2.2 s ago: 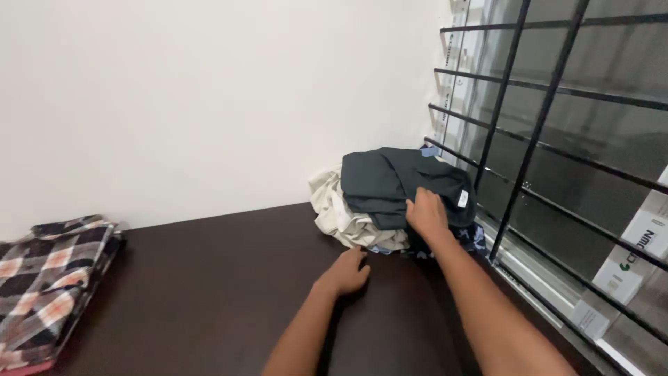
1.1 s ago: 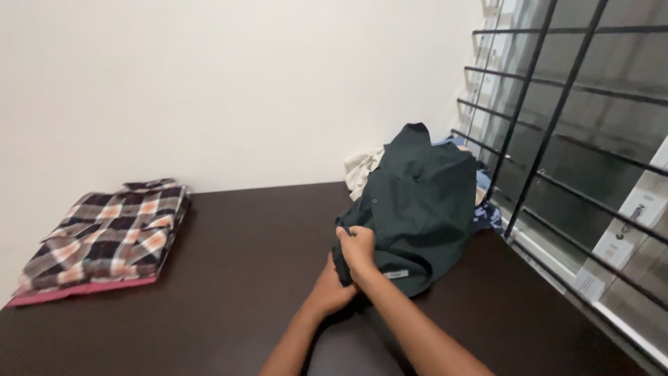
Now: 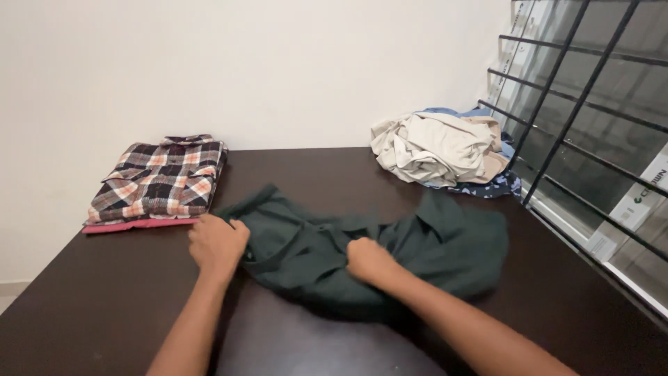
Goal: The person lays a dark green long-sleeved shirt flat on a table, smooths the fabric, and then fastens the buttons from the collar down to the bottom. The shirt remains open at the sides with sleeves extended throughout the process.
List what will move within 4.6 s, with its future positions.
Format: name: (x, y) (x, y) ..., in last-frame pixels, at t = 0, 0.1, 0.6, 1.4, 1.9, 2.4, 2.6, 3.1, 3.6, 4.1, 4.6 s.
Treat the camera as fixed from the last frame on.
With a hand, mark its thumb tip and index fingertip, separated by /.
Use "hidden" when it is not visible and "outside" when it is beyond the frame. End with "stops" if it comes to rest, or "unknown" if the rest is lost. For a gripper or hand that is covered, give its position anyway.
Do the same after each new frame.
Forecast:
dark green long-sleeved shirt: (365, 256) (364, 275) (338, 286) (320, 278) (321, 286) (320, 276) (321, 274) (362, 264) (319, 130) (355, 164) (376, 161)
left hand: (236, 220)/(211, 222) (241, 231)/(215, 239) (240, 232)/(237, 217) (239, 225)/(241, 211) (242, 221)/(245, 216) (240, 216)/(252, 210) (240, 235)/(262, 225) (270, 212)/(266, 211) (223, 6)/outside (261, 75)/(225, 66) outside
right hand: (353, 262)/(357, 258) (333, 273)/(338, 270) (336, 214)/(336, 215) (306, 205)/(288, 206) (276, 234)/(269, 199) (320, 184)/(321, 188) (337, 168)/(342, 170) (407, 131)/(398, 122) (523, 6)/(520, 4) (493, 57)/(512, 62) outside

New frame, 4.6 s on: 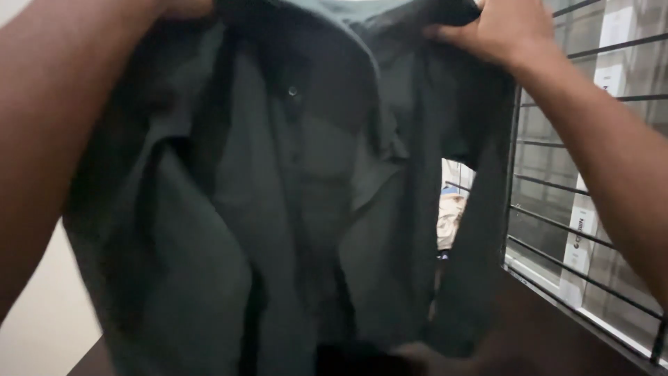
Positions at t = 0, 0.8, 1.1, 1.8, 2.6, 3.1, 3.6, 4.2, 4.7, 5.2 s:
dark green long-sleeved shirt: (303, 188) (330, 263) (316, 270) (319, 288) (317, 285) (314, 284) (314, 295) (308, 310) (303, 308) (295, 307)
left hand: (217, 47)/(172, 21) (259, 187)/(239, 190) (263, 226)/(237, 231) (277, 239)/(269, 242) (282, 231)/(278, 224) (279, 234)/(272, 234) (265, 245)/(253, 229) (214, 310)/(188, 305) (119, 251)/(116, 247) (233, 284)/(221, 276)
right hand: (434, 36)/(470, 14) (364, 177)/(388, 168) (342, 211)/(362, 204) (318, 228)/(327, 235) (307, 227)/(303, 230) (304, 235)/(302, 228) (309, 239)/(309, 216) (275, 273)/(276, 262) (276, 280)/(283, 261) (282, 267)/(290, 257)

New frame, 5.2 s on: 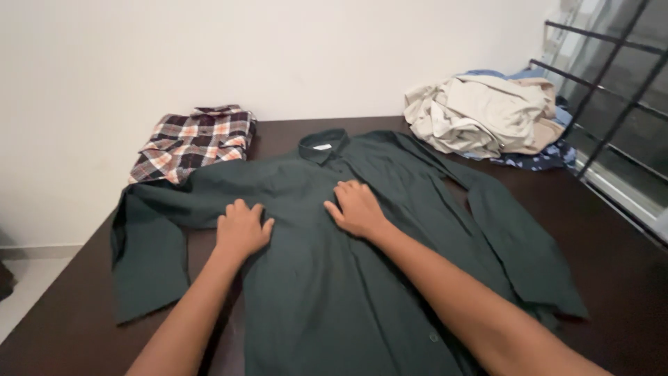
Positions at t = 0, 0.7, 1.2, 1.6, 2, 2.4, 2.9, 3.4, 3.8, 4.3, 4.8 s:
dark green long-sleeved shirt: (339, 251) (364, 277) (361, 272) (357, 273) (363, 281) (365, 282) (360, 287) (359, 287) (371, 291) (375, 305) (372, 301)
left hand: (269, 220)/(256, 209) (411, 291)/(413, 282) outside/(486, 361) (455, 369)/(465, 347) (476, 375)/(488, 347) (506, 347)/(505, 335) (455, 225)/(455, 226) (449, 216)/(448, 223) (481, 365)/(458, 329) (472, 352)/(491, 329) (439, 305)/(464, 289)
right hand: (325, 206)/(335, 191) (418, 284)/(421, 276) (478, 263)/(479, 232) (518, 248)/(512, 222) (484, 276)/(482, 257) (483, 271)/(480, 262) (501, 304)/(513, 275) (563, 315)/(563, 318) (619, 351)/(613, 335) (505, 365)/(495, 327) (522, 352)/(501, 326)

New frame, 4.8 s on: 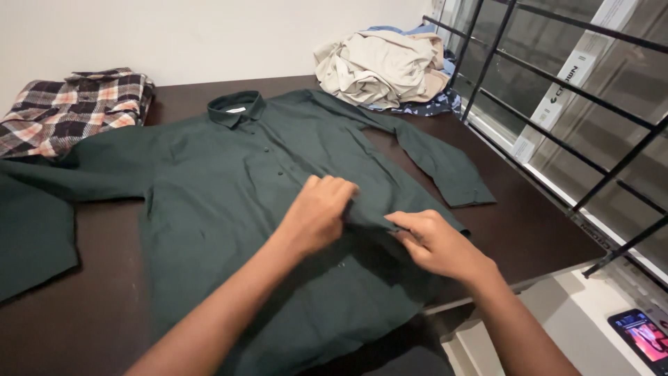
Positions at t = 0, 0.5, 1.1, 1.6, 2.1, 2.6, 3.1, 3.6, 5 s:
dark green long-sleeved shirt: (277, 219) (283, 220) (282, 206) (271, 183) (275, 173) (269, 170) (274, 172) (277, 169) (255, 184)
left hand: (337, 214)/(354, 195) (302, 175)/(309, 174) (244, 151)/(251, 151) (233, 108)/(230, 106) (246, 92)/(239, 92) (249, 67)/(245, 70) (240, 100)/(234, 99) (247, 105)/(241, 98) (166, 137)/(155, 124)
right hand: (400, 236)/(384, 220) (423, 269)/(389, 262) (344, 200)/(347, 198) (300, 108)/(302, 108) (306, 118)/(305, 107) (306, 116)/(305, 106) (324, 107)/(330, 97) (326, 104)/(333, 95) (262, 138)/(274, 111)

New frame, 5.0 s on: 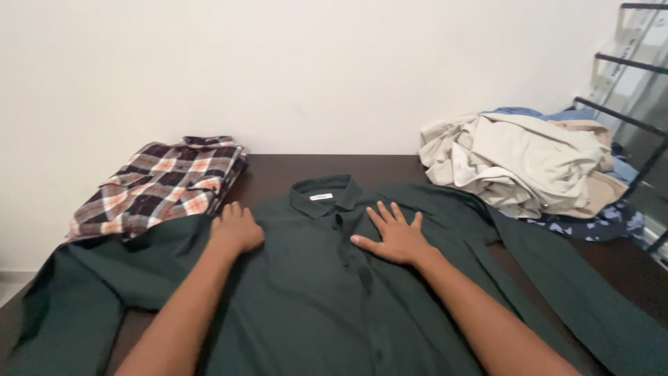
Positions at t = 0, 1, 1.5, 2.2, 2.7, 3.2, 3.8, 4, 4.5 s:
dark green long-sleeved shirt: (339, 292) (357, 288) (349, 288) (345, 287) (337, 295) (338, 300) (352, 357) (350, 374) outside
left hand: (258, 224)/(251, 207) (339, 202)/(331, 196) (300, 215)/(305, 198) (307, 206)/(297, 182) (274, 225)/(270, 206) (287, 237)/(274, 219) (289, 313)/(278, 285) (252, 339)/(241, 302) outside/(178, 342)
right hand: (357, 243)/(374, 208) (414, 216)/(428, 204) (382, 231)/(390, 205) (353, 227)/(359, 213) (305, 292)/(308, 245) (301, 291)/(306, 244) (294, 320)/(297, 280) (296, 333)/(313, 280) (295, 333)/(315, 279)

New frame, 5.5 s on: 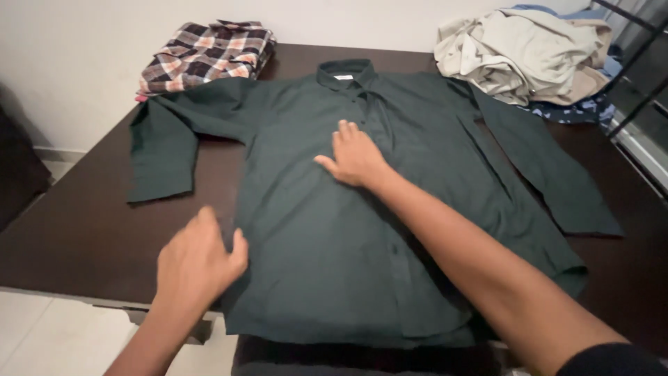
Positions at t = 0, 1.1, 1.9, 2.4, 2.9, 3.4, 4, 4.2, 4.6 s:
dark green long-sleeved shirt: (365, 198) (370, 185) (378, 174) (378, 174) (381, 174) (385, 174) (374, 173) (373, 172) (375, 165)
left hand: (239, 238)/(211, 235) (359, 195)/(341, 162) (508, 321)/(491, 277) (463, 310)/(462, 283) (495, 320)/(481, 310) (521, 335)/(485, 319) (451, 180)/(446, 147) (453, 182)/(441, 145) (459, 183)/(439, 144)
right hand: (316, 160)/(338, 133) (364, 356)/(344, 309) (561, 277)/(552, 244) (582, 263)/(568, 245) (610, 250)/(611, 244) (625, 274)/(601, 251) (464, 165)/(472, 142) (489, 160)/(502, 138) (447, 115)/(450, 105)

